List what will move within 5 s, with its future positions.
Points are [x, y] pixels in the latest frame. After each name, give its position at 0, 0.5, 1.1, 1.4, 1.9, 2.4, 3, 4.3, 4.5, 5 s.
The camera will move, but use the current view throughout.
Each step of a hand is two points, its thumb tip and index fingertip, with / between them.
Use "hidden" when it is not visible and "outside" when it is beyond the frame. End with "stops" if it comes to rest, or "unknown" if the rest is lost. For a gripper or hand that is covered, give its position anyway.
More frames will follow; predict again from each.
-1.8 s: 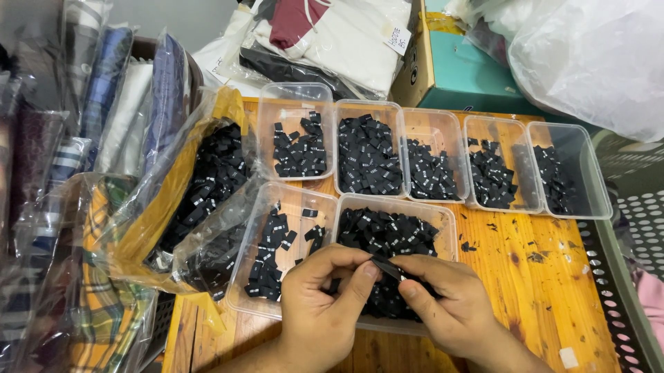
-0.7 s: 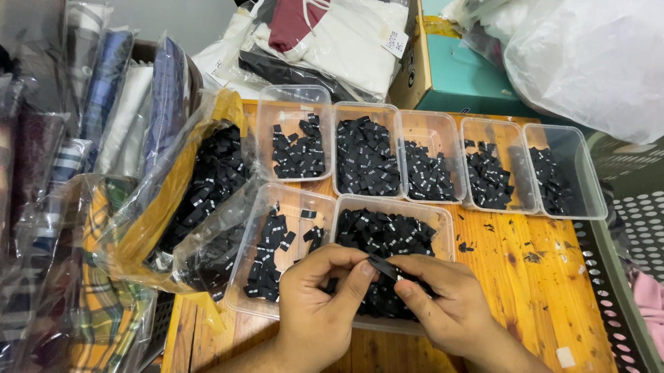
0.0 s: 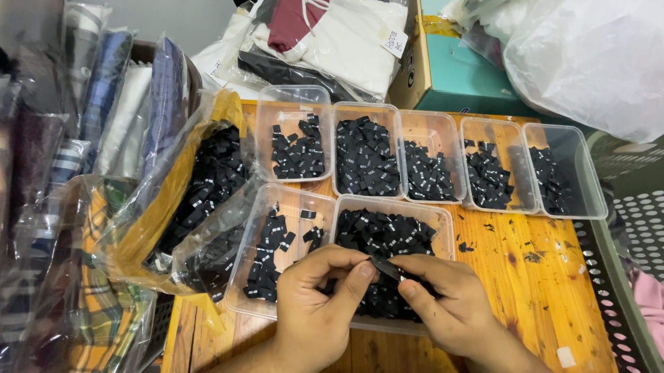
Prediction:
black thread snips: [398, 274] [397, 276] [397, 276] [417, 260] [440, 235] [408, 276] [429, 257] [460, 260] [459, 262] [436, 266]
handful of black size labels: [326, 285] [329, 287] [327, 285] [317, 279] [302, 268] [313, 262] [308, 263] [348, 278] [356, 269] [352, 266]
small black size label: hidden hidden hidden hidden hidden hidden hidden [403, 262] [402, 254] [392, 252]
left hand: [368, 267]/[370, 265] [372, 271]/[375, 270] [367, 266]/[371, 266] [347, 256]/[354, 248] [306, 239]/[306, 259] [319, 252]/[325, 226] [299, 228]/[324, 232] [395, 267]/[396, 259] [404, 259]/[398, 257] [395, 259]/[392, 250]
right hand: [403, 285]/[388, 266] [401, 286]/[387, 269] [403, 286]/[387, 267] [426, 275]/[407, 250] [455, 244]/[428, 230] [412, 275]/[395, 258] [416, 262]/[416, 238] [414, 267]/[415, 257] [411, 267]/[413, 259] [426, 274]/[413, 241]

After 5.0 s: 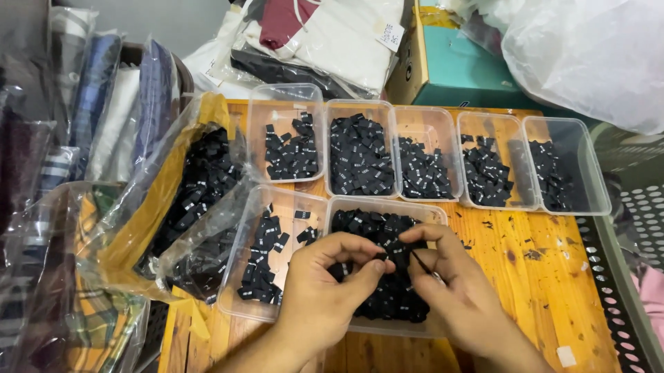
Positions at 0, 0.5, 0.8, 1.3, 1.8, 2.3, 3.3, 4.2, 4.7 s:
black thread snips: [427, 268] [416, 262] [411, 266] [405, 267] [403, 266] [428, 260] [441, 262] [431, 282] [438, 271]
handful of black size labels: [340, 270] [337, 271] [336, 272] [334, 275] [335, 276] [334, 274] hidden [344, 293] [341, 282]
small black size label: [381, 256] [385, 256] [382, 255] [378, 254] [379, 256] [376, 253] [360, 249] hidden hidden
left hand: [385, 263]/[380, 254] [384, 263]/[383, 252] [380, 261]/[380, 254] [377, 261]/[379, 259] [378, 263]/[380, 263] [374, 258]/[378, 253] [354, 247]/[351, 249] [360, 258]/[375, 257] [383, 272]/[382, 267]
right hand: [417, 277]/[404, 243] [418, 270]/[412, 255] [413, 272]/[405, 260] [407, 273]/[401, 264] [406, 273]/[399, 264] [428, 265]/[415, 246] [421, 262]/[409, 245] [403, 293]/[414, 296] [404, 286]/[406, 277]

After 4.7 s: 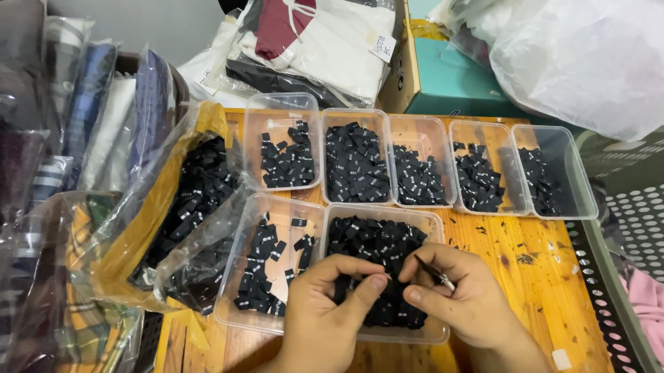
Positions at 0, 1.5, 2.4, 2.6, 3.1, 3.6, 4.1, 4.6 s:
black thread snips: [437, 276] [457, 275] [432, 282] [423, 262] [391, 273] [388, 279] stops
handful of black size labels: [341, 288] [336, 295] [346, 300] [334, 289] [327, 288] stops
left hand: [383, 277]/[382, 272] [337, 274]/[352, 248] [396, 294]/[398, 281] [379, 277]/[382, 268] [362, 269]/[363, 263] [363, 273]/[365, 264] stops
right hand: [404, 290]/[405, 281] [419, 285]/[423, 282] [400, 294]/[409, 294] [433, 278]/[399, 266] [403, 289]/[380, 280] [398, 290]/[384, 295] stops

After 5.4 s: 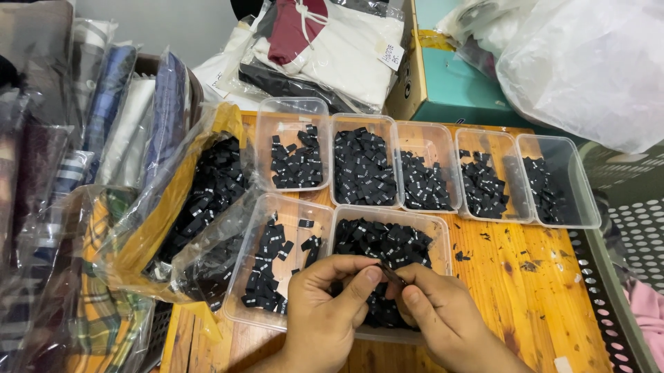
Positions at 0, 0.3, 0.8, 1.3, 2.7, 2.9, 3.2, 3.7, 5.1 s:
black thread snips: [396, 279] [395, 278] [400, 275] [396, 279] [462, 342] [479, 358] [383, 251] [348, 250] [439, 243]
handful of black size labels: [335, 288] [337, 288] [337, 289] [337, 290] [310, 261] [297, 254] [285, 254] [278, 248] [327, 269]
left hand: [373, 271]/[376, 265] [375, 274]/[378, 266] [376, 274]/[379, 268] [377, 275]/[379, 269] [303, 225]/[309, 218] [279, 214]/[296, 219] [285, 225]/[287, 207] [268, 223]/[272, 215] [375, 263]/[373, 256]

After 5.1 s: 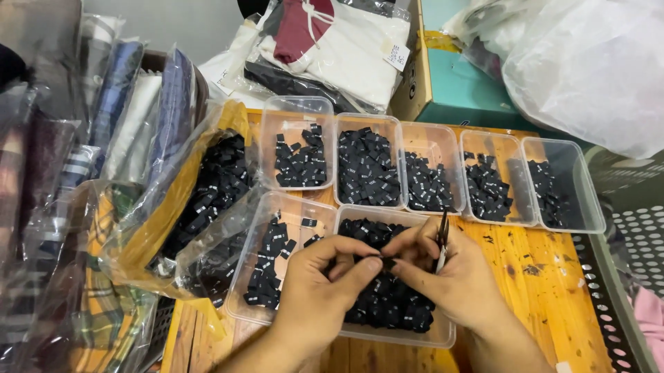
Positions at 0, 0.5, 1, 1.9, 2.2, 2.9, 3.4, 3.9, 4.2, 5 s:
black thread snips: [442, 245] [435, 260] [441, 263] [384, 277] [384, 277] [384, 277] [383, 276] [384, 276] [384, 276] [404, 273]
handful of black size labels: [329, 268] [333, 276] [335, 281] [327, 282] stops
small black size label: [387, 263] [384, 260] [393, 266] [372, 259] [371, 260] [372, 261] stops
left hand: [377, 263]/[375, 257] [375, 264]/[374, 259] [383, 270]/[385, 264] [362, 264]/[369, 258] stops
right hand: [394, 265]/[430, 259] [392, 270]/[394, 263] [402, 272]/[399, 266] [389, 292]/[379, 292] [390, 292]/[380, 289] [388, 291]/[380, 289] [388, 292]/[379, 288] [388, 291]/[380, 288] [388, 292]/[378, 286] [407, 282]/[387, 285]

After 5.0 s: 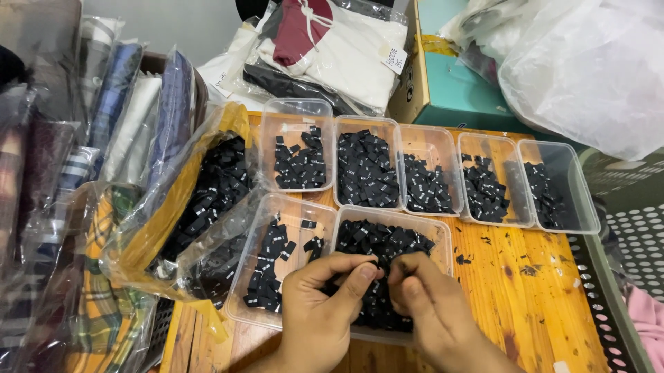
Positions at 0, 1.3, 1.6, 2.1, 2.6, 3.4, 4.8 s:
black thread snips: [406, 275] [409, 330] [429, 289] [402, 278] [401, 281] [401, 281] [458, 220]
handful of black size labels: [330, 287] [337, 291] [332, 290] [335, 291] [334, 293] [334, 294] [310, 273]
left hand: [369, 269]/[374, 261] [386, 280]/[384, 270] [379, 276]/[379, 265] [377, 274]/[381, 269] [378, 277]/[382, 274] [379, 280]/[380, 277] [320, 250]/[327, 242]
right hand: [409, 283]/[388, 286] [387, 293]/[381, 291] [433, 298]/[403, 280] [409, 289]/[395, 285] [407, 291]/[395, 285] [409, 290]/[395, 287] [470, 229]/[440, 238]

